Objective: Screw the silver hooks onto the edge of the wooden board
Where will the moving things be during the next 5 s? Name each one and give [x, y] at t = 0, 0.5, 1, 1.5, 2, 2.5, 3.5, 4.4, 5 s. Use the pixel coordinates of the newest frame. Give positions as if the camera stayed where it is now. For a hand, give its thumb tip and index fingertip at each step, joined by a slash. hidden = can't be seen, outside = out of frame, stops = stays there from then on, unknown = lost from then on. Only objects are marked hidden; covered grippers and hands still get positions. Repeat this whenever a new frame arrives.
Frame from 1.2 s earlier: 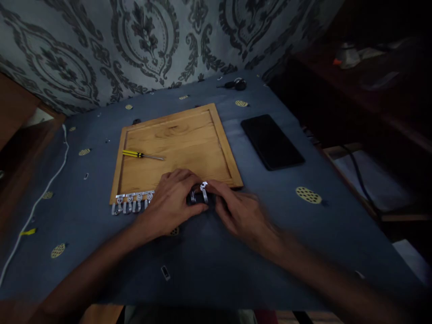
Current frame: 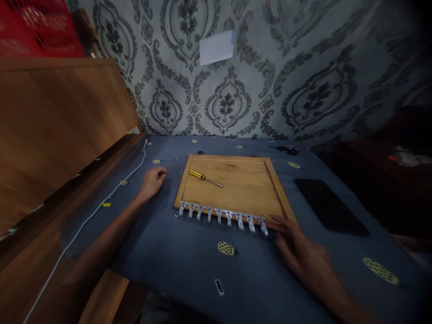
left hand: [169, 174]/[168, 171] [172, 161]/[169, 157] [176, 164]/[173, 159] [188, 161]/[191, 160] [257, 215]/[262, 218] [256, 215]/[261, 220] [222, 177]/[225, 176] [257, 216]/[259, 221] [260, 214]/[259, 221]

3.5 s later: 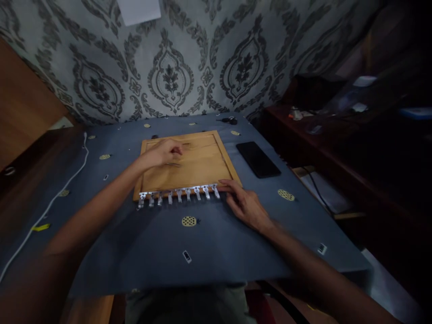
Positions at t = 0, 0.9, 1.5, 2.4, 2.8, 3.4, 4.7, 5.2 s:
yellow and black screwdriver: [161, 163] [161, 163] [161, 163] [161, 163] [161, 163] [161, 163] [161, 164] [185, 171]
left hand: [178, 158]/[180, 157] [211, 185]/[214, 189] [213, 183]/[213, 188] [214, 182]/[215, 186] [213, 183]/[215, 187] [212, 185]/[215, 188] [148, 164]/[150, 164] [181, 165]/[174, 164]

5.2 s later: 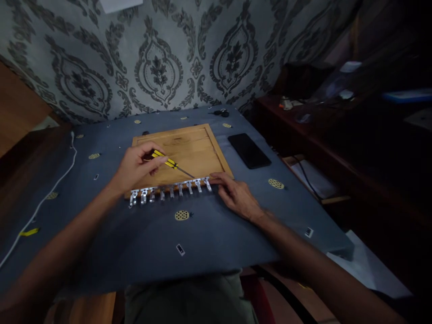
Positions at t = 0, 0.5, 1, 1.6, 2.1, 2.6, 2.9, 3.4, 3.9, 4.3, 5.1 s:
yellow and black screwdriver: [173, 165] [194, 166] [196, 167] [196, 167] [194, 166] [196, 167] [197, 167] [200, 166] [202, 162] [200, 162] [201, 158]
left hand: [169, 159]/[163, 158] [190, 159]/[188, 163] [194, 161]/[192, 162] [196, 162]/[193, 163] [196, 162]/[194, 162] [196, 164]/[195, 163] [197, 164]/[197, 164] [200, 161]/[202, 157] [203, 157]/[205, 145] [202, 155]/[203, 148] [202, 152]/[208, 141]

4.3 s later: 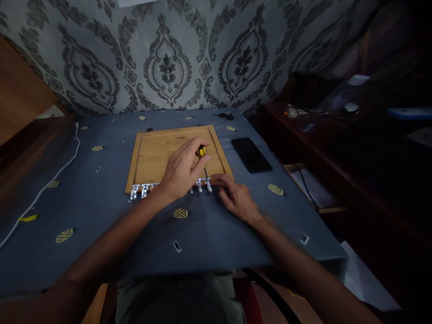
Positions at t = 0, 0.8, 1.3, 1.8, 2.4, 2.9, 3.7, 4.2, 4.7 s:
left hand: [206, 155]/[208, 148] [206, 152]/[213, 142] [208, 154]/[208, 147] [202, 158]/[207, 149] [202, 151]/[194, 148] [201, 152]/[198, 147] [206, 154]/[208, 142] [205, 158]/[215, 146] [215, 159]/[219, 149]

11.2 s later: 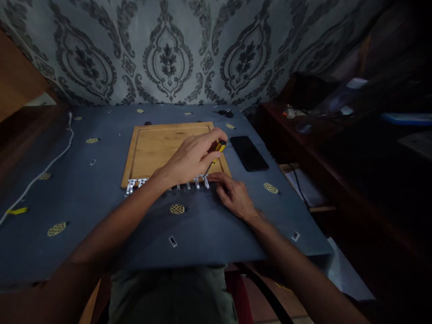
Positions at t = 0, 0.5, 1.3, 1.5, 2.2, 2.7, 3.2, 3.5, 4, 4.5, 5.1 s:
left hand: [215, 153]/[226, 143] [220, 149]/[229, 142] [216, 149]/[225, 141] [220, 149]/[227, 145] [215, 148]/[225, 141] [217, 149]/[222, 142] [221, 145]/[228, 145] [224, 147]/[230, 146] [214, 147]/[225, 142] [212, 147]/[228, 142] [235, 121]/[236, 139]

